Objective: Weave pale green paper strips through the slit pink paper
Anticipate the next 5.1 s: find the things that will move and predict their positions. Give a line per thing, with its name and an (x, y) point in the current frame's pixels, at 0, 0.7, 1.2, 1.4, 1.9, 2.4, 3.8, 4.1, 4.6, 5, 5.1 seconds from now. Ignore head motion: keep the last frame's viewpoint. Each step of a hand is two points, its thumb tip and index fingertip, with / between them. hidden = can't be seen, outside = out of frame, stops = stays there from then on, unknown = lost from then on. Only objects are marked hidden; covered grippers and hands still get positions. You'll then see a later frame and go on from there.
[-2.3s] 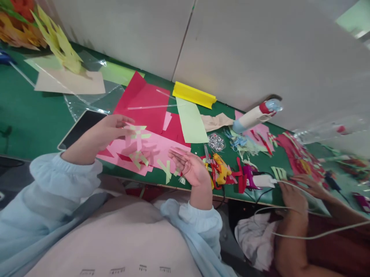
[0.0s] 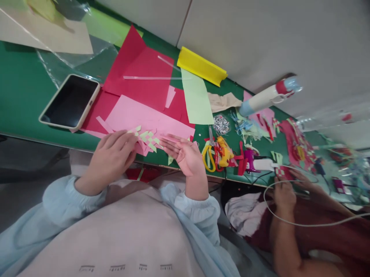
pink paper piece woven with pale green strips: (142, 137) (135, 134) (136, 134) (136, 134) (136, 133) (137, 133) (134, 133) (132, 133) (134, 133) stops
narrow pink paper strip: hidden hidden hidden hidden hidden hidden hidden hidden (131, 148) (134, 157) (134, 158)
left hand: (134, 152)/(142, 139) (135, 159)/(142, 140) (140, 156)/(146, 142) (141, 154)/(146, 141) (141, 152)/(144, 140) (136, 146)/(139, 140) (133, 138)/(132, 143) (135, 137)/(130, 143) (130, 133)/(128, 138) unknown
right hand: (175, 142)/(168, 136) (158, 140)/(154, 136) (157, 138)/(153, 134) (157, 138)/(153, 133) (159, 138)/(154, 134) (162, 139)/(157, 133) (157, 144)/(143, 132) (155, 144)/(139, 131) (160, 143)/(149, 122) (153, 144)/(146, 138) (151, 145)/(143, 138)

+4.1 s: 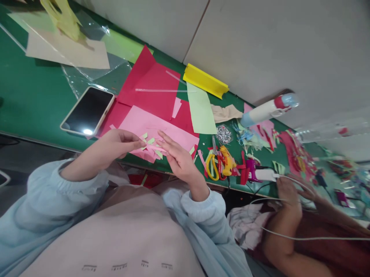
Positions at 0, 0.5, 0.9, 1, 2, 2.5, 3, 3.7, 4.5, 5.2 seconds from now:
narrow pink paper strip: hidden (143, 156) (144, 163) (145, 165) (149, 166) (148, 165) (148, 164) (145, 152) (150, 143) (150, 145)
right hand: (166, 152)/(153, 141) (169, 152)/(162, 132) (161, 152)/(155, 146) (159, 152)/(152, 146) (158, 152)/(151, 146) (158, 153)/(151, 146) (157, 154)/(151, 146) (162, 145)/(157, 150) (157, 141)/(159, 148) (155, 143)/(157, 150)

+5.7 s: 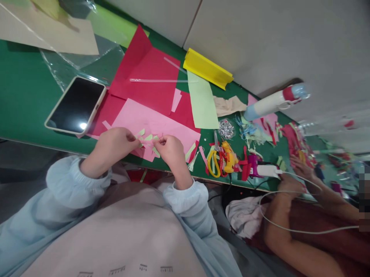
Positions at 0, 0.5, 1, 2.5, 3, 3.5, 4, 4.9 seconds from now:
right hand: (154, 140)/(156, 146) (153, 141)/(156, 147) (153, 142)/(151, 143) (152, 145)/(150, 141) (152, 145)/(151, 141) (152, 145)/(149, 142) stops

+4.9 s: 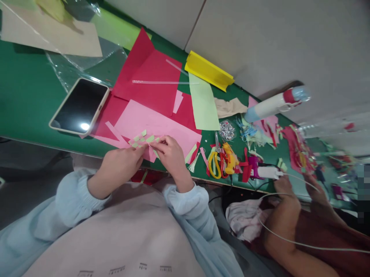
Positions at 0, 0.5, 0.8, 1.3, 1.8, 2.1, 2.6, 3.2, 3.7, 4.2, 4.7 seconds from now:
left hand: (139, 154)/(143, 145) (136, 153)/(139, 146) (138, 149)/(141, 145) (141, 150)/(143, 148) (140, 151)/(144, 147) (141, 153)/(145, 147) (140, 154)/(147, 149) (142, 154)/(150, 146) (144, 152)/(153, 144) (143, 152)/(149, 144) (137, 160)/(138, 163)

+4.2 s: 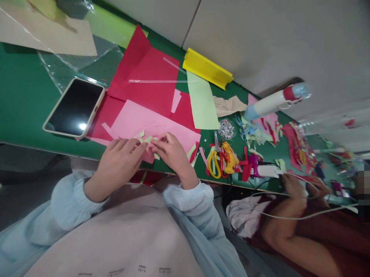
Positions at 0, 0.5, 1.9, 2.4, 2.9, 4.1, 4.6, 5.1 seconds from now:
left hand: (141, 153)/(146, 145) (135, 162)/(136, 165) (136, 158)/(144, 152) (140, 156)/(148, 149) (145, 155)/(152, 146) (141, 151)/(140, 151) (130, 144)/(131, 142) (139, 160)/(146, 155)
right hand: (153, 148)/(149, 142) (152, 149)/(149, 142) (152, 150)/(149, 142) (152, 149)/(149, 143) (154, 148)/(149, 142) (153, 145)/(152, 146) (156, 138)/(156, 141) (153, 145)/(154, 149)

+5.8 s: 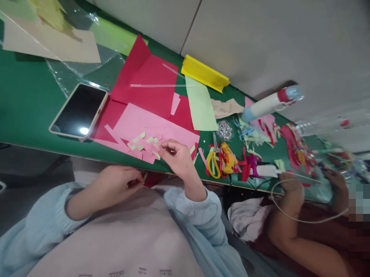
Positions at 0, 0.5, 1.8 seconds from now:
right hand: (156, 149)/(159, 153) (155, 160)/(157, 164) (150, 165)/(152, 168)

